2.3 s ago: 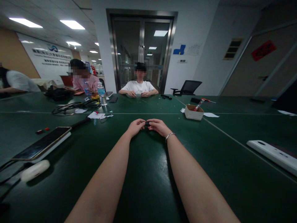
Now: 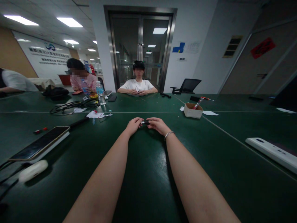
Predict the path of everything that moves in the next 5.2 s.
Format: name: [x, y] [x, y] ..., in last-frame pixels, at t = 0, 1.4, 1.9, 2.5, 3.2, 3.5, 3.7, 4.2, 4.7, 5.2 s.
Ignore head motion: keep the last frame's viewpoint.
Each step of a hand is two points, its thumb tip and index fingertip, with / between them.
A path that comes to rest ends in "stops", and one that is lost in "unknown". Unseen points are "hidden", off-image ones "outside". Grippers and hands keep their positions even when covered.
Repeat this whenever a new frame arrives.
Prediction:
left hand: [141, 121]/[144, 121] [143, 123]/[142, 121] [141, 120]/[140, 122] [142, 120]/[141, 124] [142, 119]/[141, 126] [142, 118]/[140, 125] [141, 118]/[140, 126] [143, 120]/[142, 124] stops

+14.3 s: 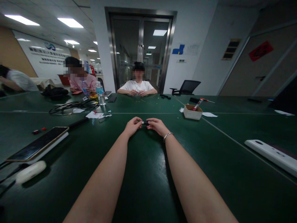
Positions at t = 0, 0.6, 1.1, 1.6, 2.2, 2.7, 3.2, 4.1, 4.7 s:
left hand: [142, 123]/[142, 121] [140, 119]/[140, 122] [141, 120]/[141, 124] [141, 119]/[140, 125] [140, 118]/[139, 127] [138, 117]/[138, 126] [141, 121]/[141, 123] [142, 121]/[143, 121] [142, 121]/[143, 121]

